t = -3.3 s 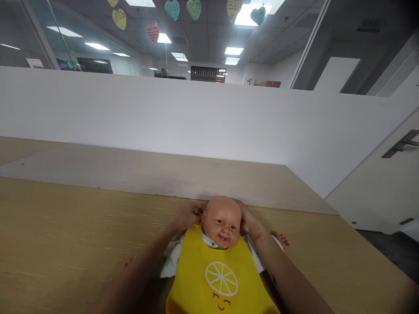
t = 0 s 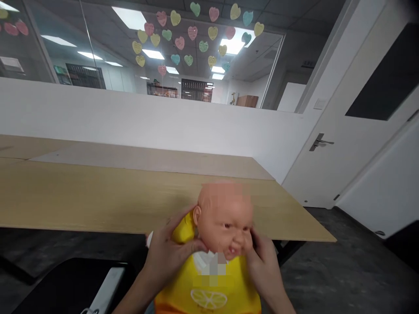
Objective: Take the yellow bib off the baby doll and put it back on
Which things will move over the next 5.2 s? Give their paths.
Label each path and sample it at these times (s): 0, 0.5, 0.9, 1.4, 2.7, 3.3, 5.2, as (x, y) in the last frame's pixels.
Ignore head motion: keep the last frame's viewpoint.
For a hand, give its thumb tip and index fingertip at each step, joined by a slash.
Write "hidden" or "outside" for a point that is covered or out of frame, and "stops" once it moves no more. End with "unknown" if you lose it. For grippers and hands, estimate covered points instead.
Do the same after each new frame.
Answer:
baby doll: (215, 253) (222, 309) outside outside outside outside (203, 292)
yellow bib with orange pocket: (206, 288) outside outside outside outside outside outside
left hand: (198, 234)/(195, 204) (200, 276)/(210, 258) (204, 279)/(212, 267) (206, 277)/(205, 275) (208, 281)/(214, 274) (203, 282)/(210, 264) (191, 280)/(197, 262)

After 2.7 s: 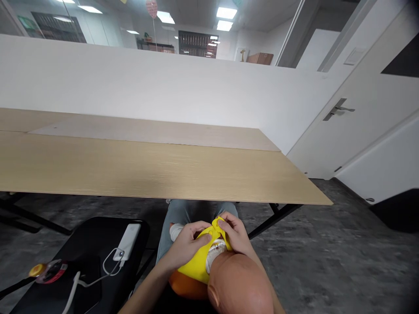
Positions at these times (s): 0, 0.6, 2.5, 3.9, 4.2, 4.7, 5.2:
baby doll: (218, 269) (218, 268) (209, 243) (209, 165) (210, 164) (210, 163) (210, 160)
yellow bib with orange pocket: (196, 264) (195, 266) (197, 261) (210, 172) (210, 172) (211, 170) (209, 167)
left hand: (213, 236)/(218, 231) (209, 237)/(215, 224) (198, 235)/(202, 221) (203, 151)/(204, 152) (206, 154)/(204, 157) (204, 156)/(201, 160) (203, 150)/(201, 154)

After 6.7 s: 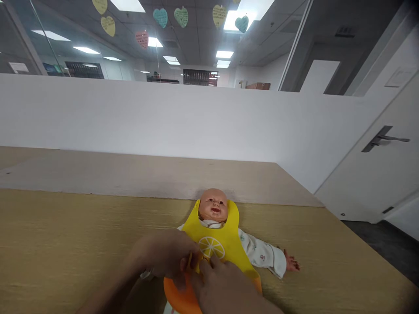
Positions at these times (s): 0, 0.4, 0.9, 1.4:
yellow bib with orange pocket: (213, 256) (214, 261) (214, 268) (213, 264)

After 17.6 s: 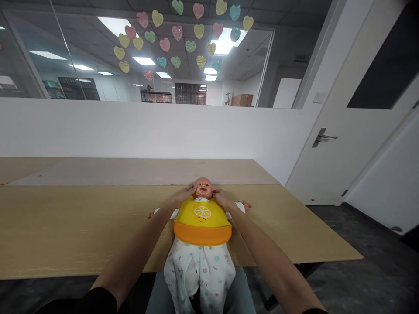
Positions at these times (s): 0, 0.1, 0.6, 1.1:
baby doll: (202, 235) (203, 238) (210, 310) outside
yellow bib with orange pocket: (202, 222) (203, 226) outside outside
left hand: (203, 185)/(204, 189) (203, 186)/(203, 188) (193, 271)/(187, 230) outside
right hand: (211, 198)/(209, 196) (212, 199)/(208, 196) (238, 261)/(229, 237) unknown

